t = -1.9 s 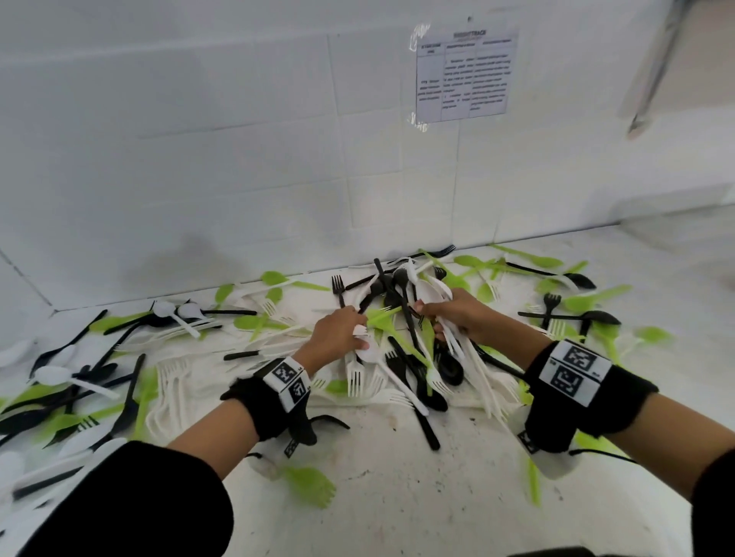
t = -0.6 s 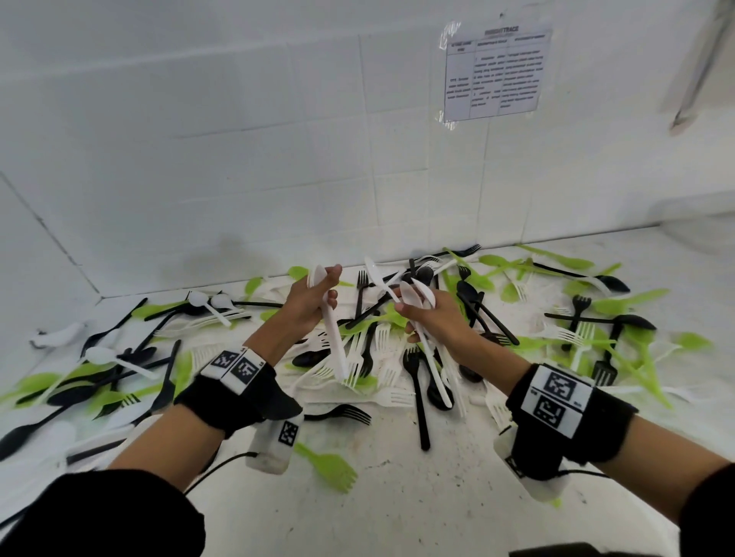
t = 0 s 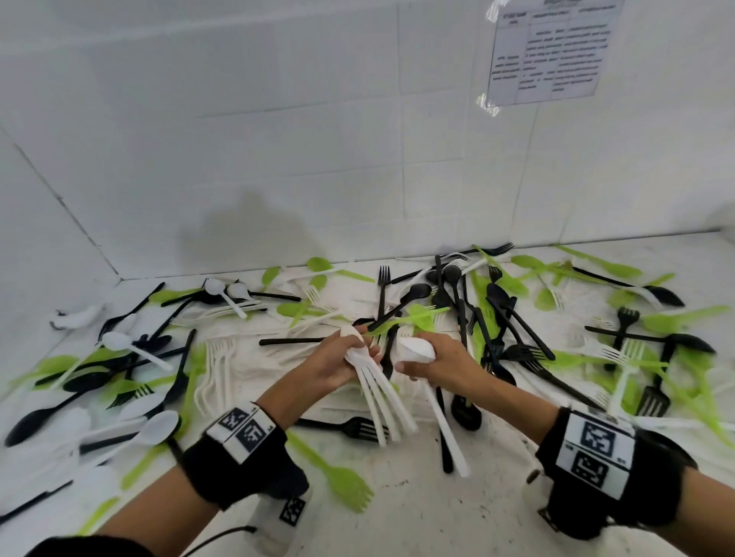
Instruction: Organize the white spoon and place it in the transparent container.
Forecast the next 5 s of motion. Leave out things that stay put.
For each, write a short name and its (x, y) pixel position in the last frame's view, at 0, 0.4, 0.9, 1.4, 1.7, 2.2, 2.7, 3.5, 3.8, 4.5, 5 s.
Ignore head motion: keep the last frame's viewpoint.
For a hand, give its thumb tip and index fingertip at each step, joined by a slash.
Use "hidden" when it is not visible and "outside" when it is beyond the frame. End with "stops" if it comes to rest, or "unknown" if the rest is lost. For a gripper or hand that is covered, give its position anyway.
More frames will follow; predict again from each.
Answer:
bunch of white plastic spoons: (373, 385) (376, 396) (382, 382) (380, 385) (388, 389) (388, 386) (400, 379) (386, 360) (384, 363) (438, 366) (625, 394)
left hand: (363, 347)/(366, 334) (394, 344)/(399, 344) (381, 336)/(386, 334) (388, 332)/(392, 325) (414, 344)/(420, 333) (391, 337)/(400, 325) (394, 310)/(405, 317) (380, 315)/(376, 301) (385, 303)/(379, 293) (405, 317)/(414, 309) (580, 328)/(588, 326)
right hand: (391, 362)/(405, 355) (401, 353)/(394, 351) (412, 335)/(421, 326) (427, 343)/(426, 324) (408, 353)/(402, 332) (422, 334)/(415, 320) (390, 344)/(400, 328) (370, 367)/(373, 355) (372, 355)/(366, 367) (434, 379)/(434, 370) (626, 410)/(626, 397)

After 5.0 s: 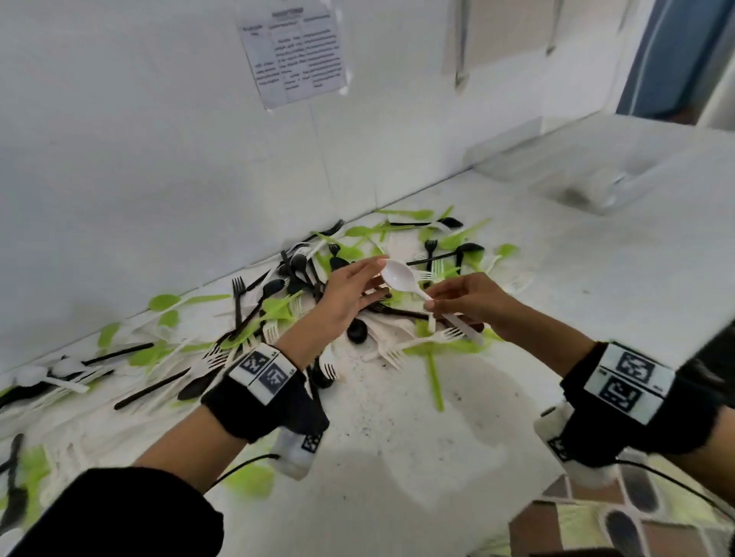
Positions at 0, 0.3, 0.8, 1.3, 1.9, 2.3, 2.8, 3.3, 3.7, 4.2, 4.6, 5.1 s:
bunch of white plastic spoons: (423, 296) (533, 262) (690, 219) outside (698, 154) (644, 147) (617, 152) (630, 157) (627, 168) (628, 169) (618, 183) (607, 188)
left hand: (381, 263)/(389, 260) (493, 226)/(499, 225) (651, 185)/(653, 184) (703, 162)/(709, 163) (663, 131)/(672, 128) (605, 139)/(612, 134) (602, 155)/(595, 148) (616, 185)/(592, 174) (614, 188)/(591, 170) (602, 187)/(589, 176) (601, 181)/(590, 178) (612, 191)/(591, 180)
right hand: (424, 307)/(424, 299) (534, 270)/(531, 264) (690, 227)/(690, 223) outside/(733, 201) (699, 159)/(687, 156) (648, 151)/(642, 147) (631, 158)/(618, 152) (643, 165)/(633, 151) (642, 173)/(624, 164) (646, 175)/(625, 166) (631, 184)/(614, 178) (622, 187)/(606, 181)

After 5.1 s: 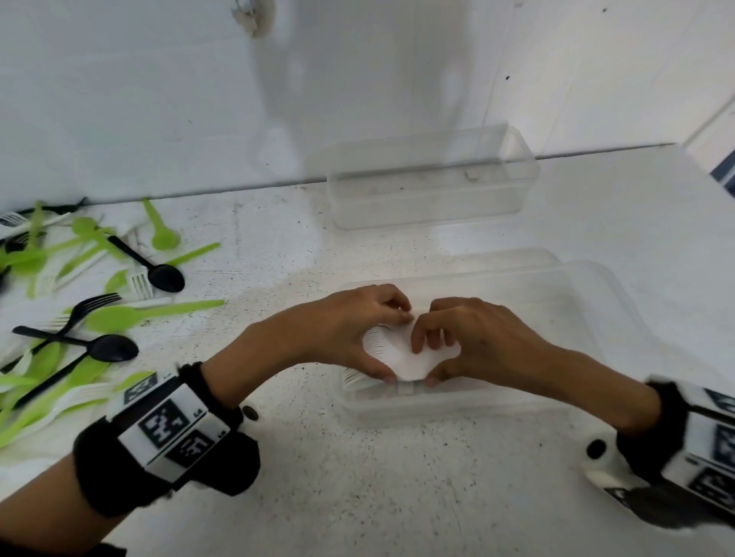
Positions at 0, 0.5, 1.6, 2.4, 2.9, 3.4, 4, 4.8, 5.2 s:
left hand: (398, 375)/(418, 320) (401, 374)/(415, 322) outside outside outside outside outside outside outside
right hand: (417, 379)/(409, 348) (419, 372)/(406, 346) outside outside outside outside outside outside outside

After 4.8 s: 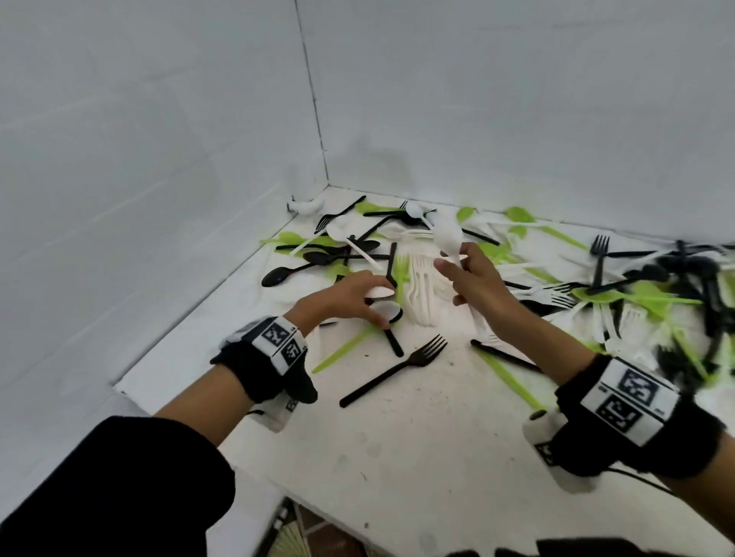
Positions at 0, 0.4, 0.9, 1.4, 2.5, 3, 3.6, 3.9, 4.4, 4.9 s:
handful of white plastic spoons: (457, 262) (432, 257) (400, 256) (371, 256) (328, 230) (309, 285) (275, 237) (254, 257) (262, 285) (268, 214)
small bunch of white plastic spoons: (379, 308) (376, 293) (304, 247) (281, 259) (215, 258) (213, 265) (204, 315) (193, 305) (146, 282) (188, 236)
left hand: (387, 326)/(391, 293) (390, 297)/(395, 284) (323, 213)/(337, 224) (294, 275)/(292, 271) (228, 223)/(226, 225) (212, 222)/(217, 223) (213, 345)/(210, 325) (199, 317)/(200, 309) (154, 280)/(153, 273) (188, 222)/(195, 222)
right hand: (436, 256)/(442, 251) (422, 250)/(414, 261) (361, 282)/(382, 281) (361, 277)/(373, 272) (315, 228)/(317, 233) (300, 301)/(318, 269) (267, 251)/(279, 251) (249, 267)/(253, 262) (261, 287)/(245, 281) (248, 223)/(250, 211)

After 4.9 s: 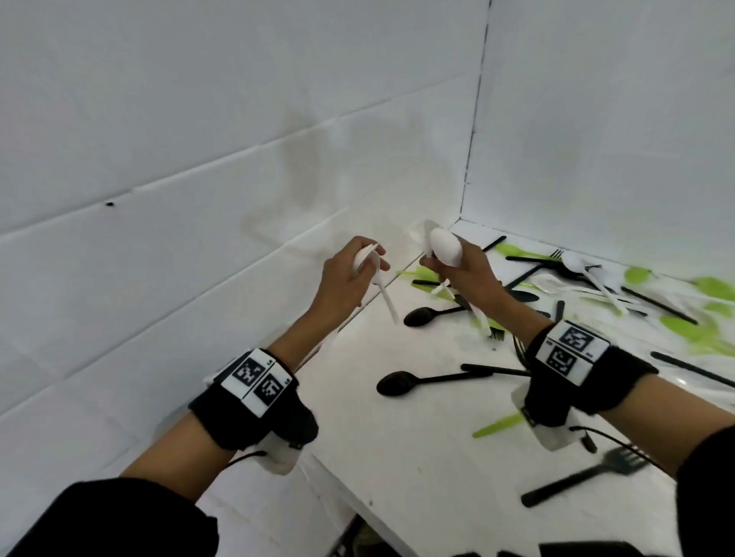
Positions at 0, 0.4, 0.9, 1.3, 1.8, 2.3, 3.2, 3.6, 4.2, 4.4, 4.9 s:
handful of white plastic spoons: (448, 253) (552, 215) (646, 231) (622, 243) (587, 263) (517, 264) (603, 234) (584, 259) (652, 229) (733, 232) outside
small bunch of white plastic spoons: (370, 266) (436, 258) (487, 258) (482, 261) (469, 264) (464, 238) (479, 258) (488, 238) (499, 229) (527, 240) (608, 283)
left hand: (373, 253)/(380, 253) (458, 228)/(460, 239) (502, 277)/(483, 256) (489, 269)/(483, 260) (472, 278)/(462, 260) (463, 248)/(461, 250) (480, 273)/(474, 261) (488, 242)/(492, 241) (529, 219)/(516, 228) (566, 245)/(541, 241) (598, 288)/(609, 282)
right hand: (424, 259)/(428, 247) (545, 227)/(537, 218) (639, 255)/(636, 240) (599, 257)/(615, 253) (572, 276)/(583, 268) (508, 277)/(523, 262) (593, 246)/(600, 248) (579, 272)/(598, 255) (634, 235)/(644, 236) (705, 234)/(713, 236) outside

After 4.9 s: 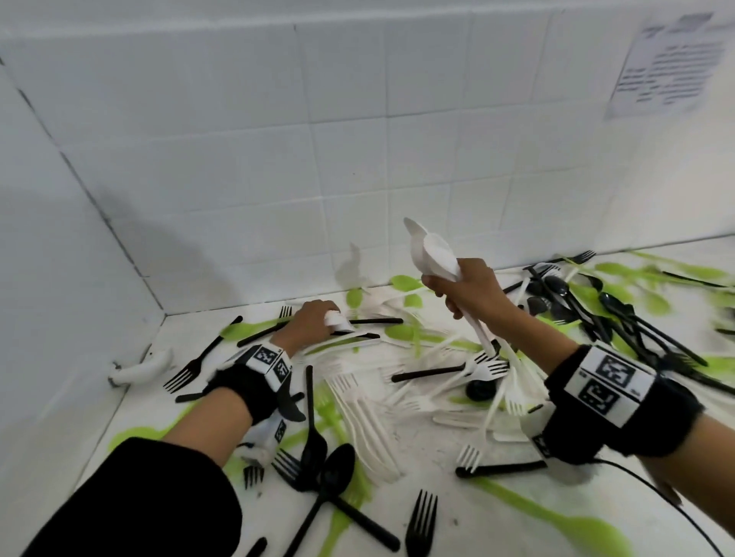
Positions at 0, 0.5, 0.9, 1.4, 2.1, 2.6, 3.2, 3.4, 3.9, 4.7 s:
handful of white plastic spoons: (442, 264) (407, 276) (384, 288) (395, 305) (475, 274) (483, 364) (498, 397) (495, 394) (500, 396) (524, 406)
small bunch of white plastic spoons: (335, 322) (301, 322) (251, 300) (253, 337) (330, 349) (367, 377) (412, 395) (423, 393) (451, 394) (451, 396)
left hand: (330, 332)/(336, 319) (312, 333)/(307, 323) (278, 288)/(273, 283) (241, 278)/(248, 283) (334, 285)/(345, 299) (391, 329)/(389, 326) (426, 321)/(423, 333) (429, 339)/(429, 335) (450, 320)/(458, 326) (443, 327)/(450, 331)
right hand: (425, 278)/(436, 284) (402, 293)/(406, 293) (400, 304)/(394, 287) (400, 313)/(406, 303) (450, 254)/(450, 262) (454, 336)/(463, 349) (459, 367)/(467, 373) (459, 361)/(468, 367) (457, 367)/(459, 369) (472, 378)/(465, 386)

